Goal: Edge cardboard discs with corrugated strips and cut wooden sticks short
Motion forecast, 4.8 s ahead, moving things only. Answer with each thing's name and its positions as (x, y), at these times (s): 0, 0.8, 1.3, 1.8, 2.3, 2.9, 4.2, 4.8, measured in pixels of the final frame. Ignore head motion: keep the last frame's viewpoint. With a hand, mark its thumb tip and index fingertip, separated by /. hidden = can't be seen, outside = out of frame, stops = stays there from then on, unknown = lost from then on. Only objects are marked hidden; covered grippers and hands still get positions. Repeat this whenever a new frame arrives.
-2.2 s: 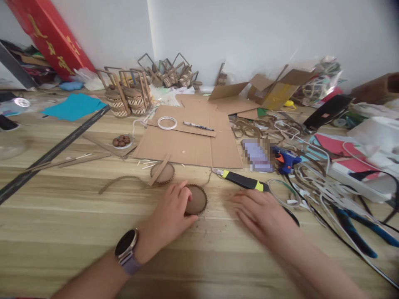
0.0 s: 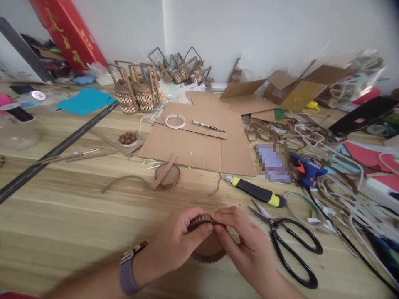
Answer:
larger edged cardboard disc: (208, 238) (211, 241) (211, 247) (212, 249) (220, 235) (223, 222) (199, 220) (166, 211)
smaller edged cardboard disc: (167, 175) (167, 175) (167, 175) (167, 175) (170, 176) (184, 207) (196, 208) (167, 205)
short straight cardboard strip: (165, 171) (169, 164) (138, 149) (99, 155) stops
curved corrugated strip: (126, 178) (126, 178) (129, 175) (130, 173) (104, 160) stops
left hand: (216, 223)/(215, 231) (159, 169)/(164, 173) (123, 158)/(129, 158) (121, 173)/(126, 175) (173, 184)/(167, 165) (178, 218)/(187, 190) (192, 234)/(199, 183) (166, 221)/(174, 188)
right hand: (219, 224)/(210, 220) (217, 217)/(209, 215) (215, 220)/(206, 218) (215, 220)/(206, 219) (221, 212)/(214, 205) (217, 232)/(211, 198) (191, 236)/(193, 187) (247, 157)/(249, 155)

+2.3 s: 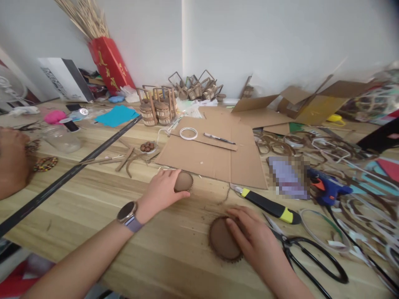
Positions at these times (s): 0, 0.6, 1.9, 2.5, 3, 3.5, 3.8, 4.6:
larger edged cardboard disc: (226, 238) (230, 229) (206, 222) (178, 212) (151, 208) stops
smaller edged cardboard disc: (182, 182) (194, 210) (205, 213) (178, 208) (154, 208) stops
large cardboard sheet: (211, 149) (211, 149) (211, 149) (209, 150) (210, 149) (212, 144) (216, 122) (214, 120)
white tape roll: (188, 133) (188, 133) (188, 133) (188, 133) (189, 132) (189, 127) (193, 111) (195, 112)
black and clear pen: (219, 139) (219, 139) (219, 139) (219, 139) (220, 136) (221, 131) (223, 111) (219, 115)
long flat cardboard strip: (204, 142) (204, 142) (204, 142) (204, 142) (204, 138) (205, 134) (208, 115) (207, 117)
left hand: (185, 190)/(180, 172) (188, 221)/(197, 195) (200, 240)/(208, 190) (177, 224)/(185, 193) (161, 159)/(162, 157) unknown
right hand: (229, 220)/(223, 214) (225, 242)/(219, 207) (199, 241)/(203, 194) (258, 170)/(261, 168) (252, 172)/(253, 171) (262, 155)/(263, 153) unknown

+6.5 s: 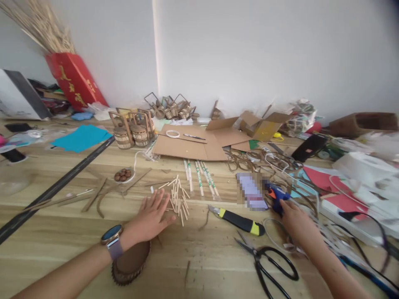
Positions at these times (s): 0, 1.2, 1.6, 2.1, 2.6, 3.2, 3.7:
pile of short wooden sticks: (176, 198) (175, 193) (172, 195) (167, 198) stops
left hand: (174, 216)/(168, 195) (189, 214)/(185, 193) (180, 210)/(182, 194) (158, 186)/(157, 179) (170, 174)/(169, 168) (168, 211)/(167, 218) (175, 241)/(176, 250)
right hand: (284, 211)/(276, 200) (244, 215)/(240, 207) (232, 212)/(227, 210) (157, 242)/(156, 242) (173, 236)/(167, 237) (194, 271)/(188, 275) (209, 224)/(204, 226)

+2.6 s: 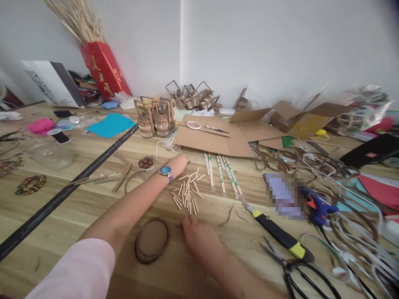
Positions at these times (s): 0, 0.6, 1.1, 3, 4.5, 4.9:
larger edged cardboard disc: (151, 243) (151, 243) (151, 243) (145, 237) (150, 218) (150, 218)
smaller edged cardboard disc: (153, 237) (153, 237) (153, 237) (153, 227) (161, 194) (161, 194)
green-printed chopstick wrapper: hidden hidden hidden (225, 175) (243, 203) (254, 261)
wooden chopstick: hidden hidden hidden hidden (244, 205) (256, 260)
wooden chopstick: hidden hidden hidden hidden (245, 207) (255, 262)
left hand: (190, 166)/(190, 160) (191, 205)/(189, 211) (198, 236)/(199, 245) (160, 242)/(166, 222) (201, 229)/(208, 207) (221, 273)/outside
right hand: (192, 229)/(186, 228) (213, 267)/(208, 270) (231, 224)/(224, 224) outside (269, 231)/(269, 235) (296, 242)/(284, 246)

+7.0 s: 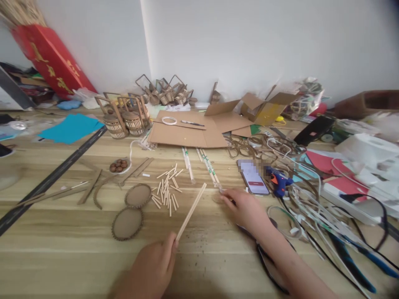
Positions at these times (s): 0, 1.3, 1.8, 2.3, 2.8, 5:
wooden chopstick: (191, 213) (195, 235) (194, 235) (172, 201) (178, 209) (190, 221)
wooden chopstick: (193, 213) (203, 228) stops
short wooden stick: hidden (175, 200) (178, 198) (176, 237) (179, 240) (199, 263)
left hand: (171, 242)/(176, 247) (175, 256)/(180, 269) (176, 259)/(180, 271) (179, 221)/(180, 238) (185, 232)/(187, 247) (203, 253)/(204, 268)
right hand: (226, 194)/(225, 198) (179, 206)/(175, 196) (173, 206)/(173, 195) (179, 248)/(174, 225) (182, 251)/(177, 225) unknown

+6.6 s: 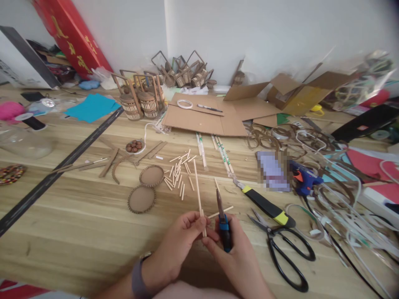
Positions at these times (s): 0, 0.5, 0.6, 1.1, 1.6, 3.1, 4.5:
wooden chopstick: (199, 198) (210, 208) (213, 210) (217, 218) (219, 217) (227, 216) (243, 214)
short wooden stick: (204, 224) (202, 240) (203, 243) (202, 252) (203, 252) (206, 247) (202, 240)
blue-handled pliers: (223, 223) (228, 245) (226, 244) (220, 245) (221, 244) (223, 249) (212, 219)
left hand: (212, 214)/(211, 231) (214, 232)/(210, 247) (217, 237)/(213, 256) (216, 249)/(203, 268) (217, 245)/(211, 273) (216, 239)/(215, 262) (195, 231)/(199, 232)
right hand: (205, 237)/(213, 224) (240, 282)/(227, 267) (237, 281)/(222, 266) (238, 283)/(218, 268) (238, 282)/(223, 268) (230, 284)/(218, 269) (217, 226)/(211, 221)

